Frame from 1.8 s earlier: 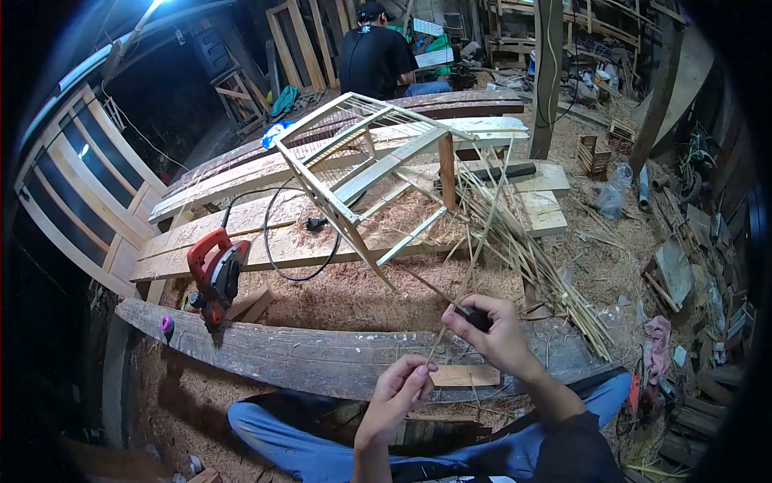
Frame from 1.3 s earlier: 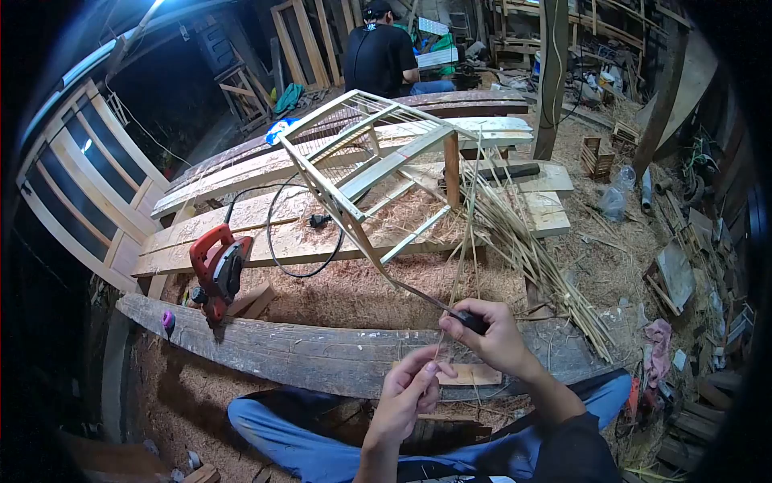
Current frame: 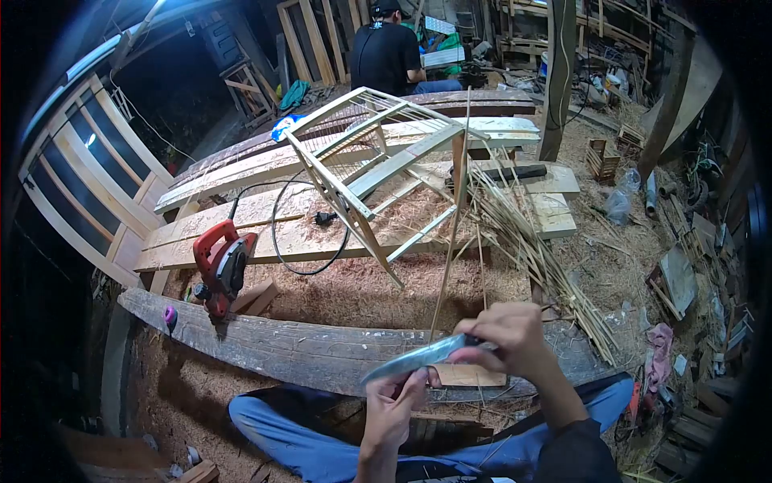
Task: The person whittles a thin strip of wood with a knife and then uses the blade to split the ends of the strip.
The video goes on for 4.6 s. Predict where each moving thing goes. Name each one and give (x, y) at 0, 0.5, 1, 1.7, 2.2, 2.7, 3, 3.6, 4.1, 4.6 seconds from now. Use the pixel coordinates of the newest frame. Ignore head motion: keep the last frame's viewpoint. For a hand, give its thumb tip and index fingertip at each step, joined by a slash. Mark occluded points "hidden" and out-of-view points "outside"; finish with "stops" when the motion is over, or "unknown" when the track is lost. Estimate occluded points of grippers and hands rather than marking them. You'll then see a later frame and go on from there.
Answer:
knife with black handle: (431, 354) (420, 360) (410, 376) (447, 329) (412, 368) (435, 327) (442, 314) (447, 301) (428, 327) (410, 362)
thin wooden strip: (450, 256) (464, 259) (464, 259) (463, 262) (441, 263) (431, 261) (425, 262) (430, 264) (418, 266) (413, 264)
right hand: (454, 354)/(467, 328) (445, 361)/(457, 335) (434, 380)/(443, 355) (468, 336)/(486, 314) (434, 373)/(444, 346) (453, 337)/(468, 312) (457, 326)/(473, 303) (463, 313)/(480, 291) (446, 335)/(462, 313) (433, 368)/(441, 343)

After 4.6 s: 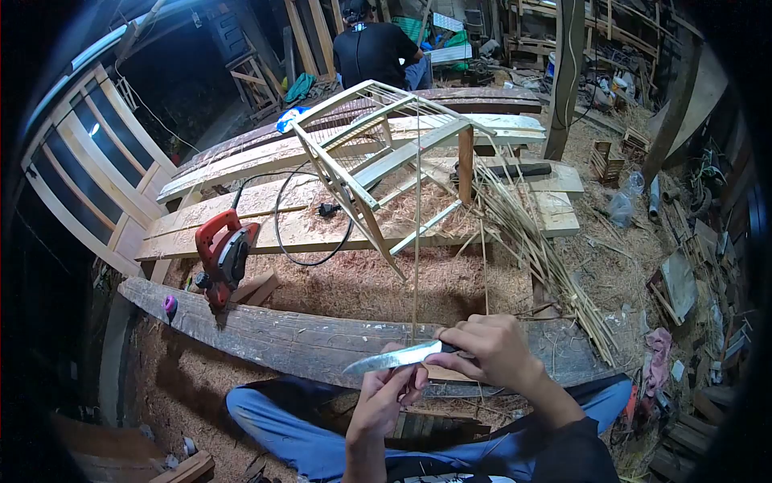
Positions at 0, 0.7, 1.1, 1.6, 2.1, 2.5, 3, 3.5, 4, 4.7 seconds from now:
knife with black handle: (411, 355) (415, 377) (423, 371) (444, 331) (428, 348) (411, 371) (466, 315) (484, 287) (433, 332) (457, 318)
thin wooden strip: (416, 256) (461, 243) (461, 243) (439, 259) (402, 260) (457, 265) (467, 278) (448, 286) (396, 324) (443, 336)
left hand: (412, 362)/(417, 356) (417, 376)/(426, 369) (417, 375)/(428, 366) (410, 364)/(421, 367) (403, 363)/(417, 368) (423, 371)/(429, 364) (417, 369)/(428, 361) (399, 365)/(411, 355) (396, 357)/(410, 351) (417, 369)/(425, 363)
right hand: (434, 361)/(443, 337) (442, 373)/(450, 348) (450, 369)/(462, 342) (464, 339)/(484, 312) (449, 351)/(467, 327) (437, 370)/(449, 346) (482, 321)/(506, 297) (500, 300)/(525, 276) (458, 337)/(476, 315) (478, 324)/(500, 299)

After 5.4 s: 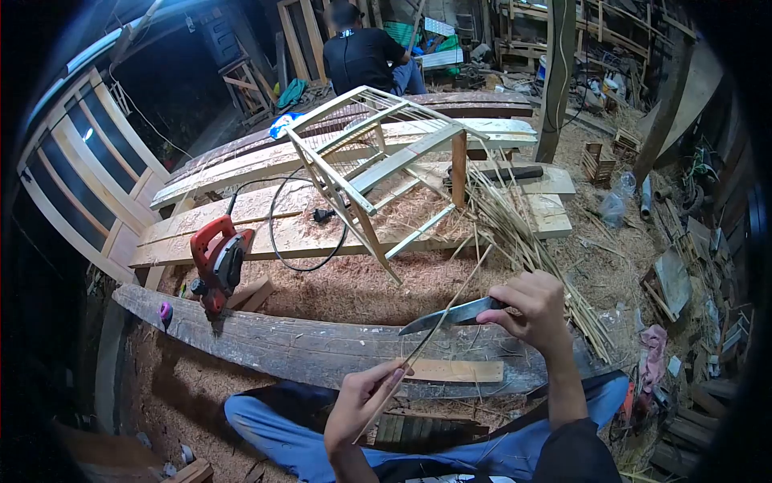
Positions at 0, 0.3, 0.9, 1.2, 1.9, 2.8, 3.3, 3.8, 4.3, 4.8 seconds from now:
knife with black handle: (463, 313) (461, 314) (429, 338) (416, 344) (424, 341) (421, 351) (418, 352) (484, 279) (459, 297) (403, 384)
thin wooden strip: (420, 347) (408, 354) (401, 361) (410, 358) (420, 378) (404, 380) (408, 377) (404, 365) (385, 375) (424, 368)
left hand: (400, 371)/(405, 363) (389, 376)/(396, 369) (400, 355)/(413, 359) (406, 356)/(419, 359) (420, 361)/(425, 350) (406, 360)/(417, 363) (415, 371)/(423, 377) (403, 366)/(414, 362) (383, 356)/(397, 346) (425, 374)/(428, 364)
right hand: (478, 320)/(498, 294) (476, 320)/(496, 296) (451, 341)/(467, 319) (435, 351)/(452, 324) (445, 347)/(460, 327) (443, 356)/(458, 332) (442, 356)/(459, 332) (495, 292)/(514, 276) (479, 304)/(496, 291) (430, 381)/(441, 357)

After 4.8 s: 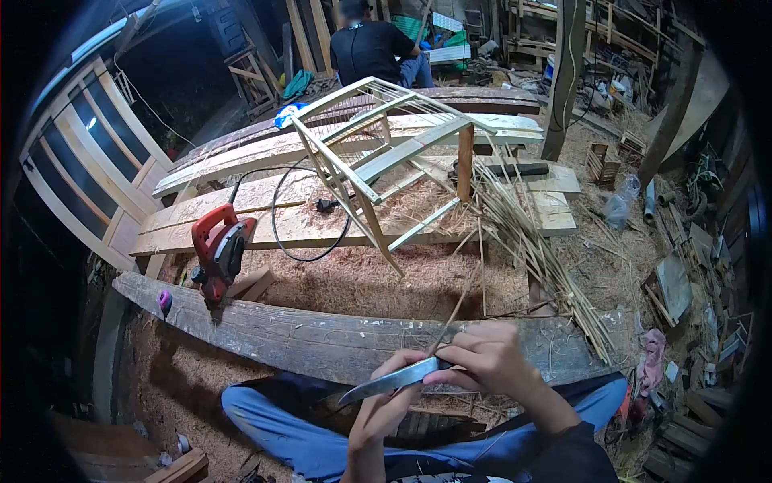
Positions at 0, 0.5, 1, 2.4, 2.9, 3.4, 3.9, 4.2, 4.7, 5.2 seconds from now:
knife with black handle: (403, 378) (437, 330) (510, 256) (486, 302) (476, 306) (447, 305) (439, 327) (425, 332) (420, 345) (397, 379)
thin wooden strip: (425, 362) (401, 360) (396, 366) (479, 311) (498, 282) (492, 265) (476, 260) (458, 257) (447, 255) (445, 254)
left hand: (426, 369)/(429, 358) (401, 353)/(411, 354) (400, 365)/(408, 360) (436, 359)/(446, 360) (430, 357)/(441, 356) (425, 356)/(443, 359) (426, 354)/(440, 362) (428, 355)/(442, 357) (427, 353)/(435, 355) (418, 365)/(417, 360)
right hand: (430, 376)/(443, 352) (460, 337)/(476, 311) (517, 273)/(529, 263) (473, 306)/(479, 309) (463, 315)/(468, 314) (451, 327)/(455, 329) (439, 347)/(439, 341) (435, 352)/(439, 344) (436, 356)/(438, 331) (429, 377)/(437, 349)

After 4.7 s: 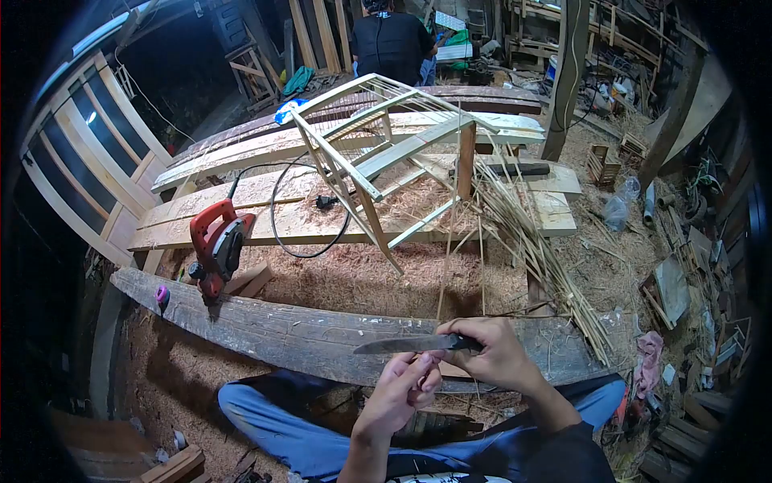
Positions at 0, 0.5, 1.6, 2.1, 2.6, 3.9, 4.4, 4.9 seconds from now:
knife with black handle: (420, 344) (396, 378) (410, 370) (412, 374) (468, 300) (450, 319) (470, 290) (431, 329)
thin wooden strip: (448, 254) (446, 252) (462, 247) (472, 248) (444, 267) (464, 279) (440, 295) (408, 322)
left hand: (426, 352)/(435, 354) (418, 364)/(416, 359) (418, 365)/(426, 361) (419, 375)/(423, 360) (408, 364)/(414, 362) (416, 362)/(421, 359) (399, 355)/(407, 353) (401, 349)/(413, 343)
right hand: (436, 356)/(438, 330) (428, 377)/(437, 348) (441, 369)/(447, 341) (441, 372)/(452, 344) (484, 307)/(501, 283) (469, 327)/(488, 305) (488, 301)/(508, 279) (458, 333)/(470, 309)

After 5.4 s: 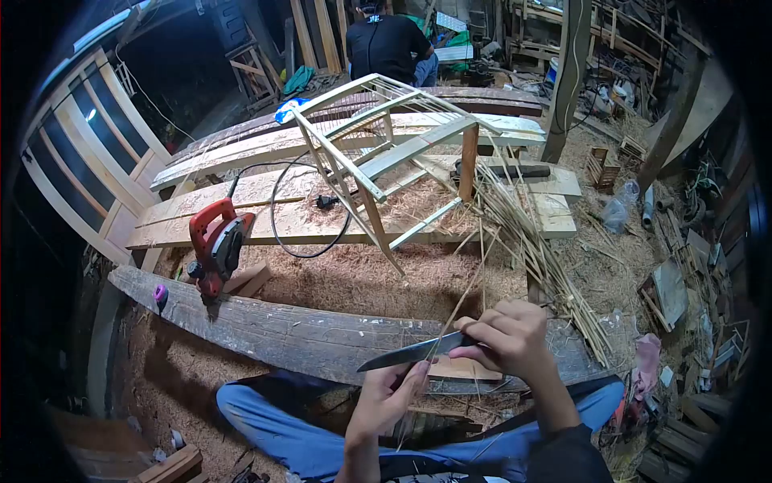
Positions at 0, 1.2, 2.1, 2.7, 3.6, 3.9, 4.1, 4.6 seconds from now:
knife with black handle: (425, 350) (416, 356) (443, 324) (417, 355) (489, 280) (443, 332) (410, 369) (414, 368)
thin wooden strip: (439, 338) (422, 367) (391, 371) (425, 371) (384, 370) (402, 365) (422, 357) (431, 355)
left hand: (424, 363)/(434, 356) (422, 359)/(431, 358) (397, 352)/(407, 345) (422, 355)/(433, 360) (382, 343)/(395, 346) (403, 351)/(414, 354) (421, 357)/(426, 354) (427, 365)/(435, 358)
right hand: (453, 349)/(467, 324) (440, 355)/(455, 330) (465, 331)/(481, 307) (440, 358)/(454, 333) (500, 295)/(520, 275) (469, 335)/(486, 309) (437, 372)/(450, 345) (444, 368)/(456, 342)

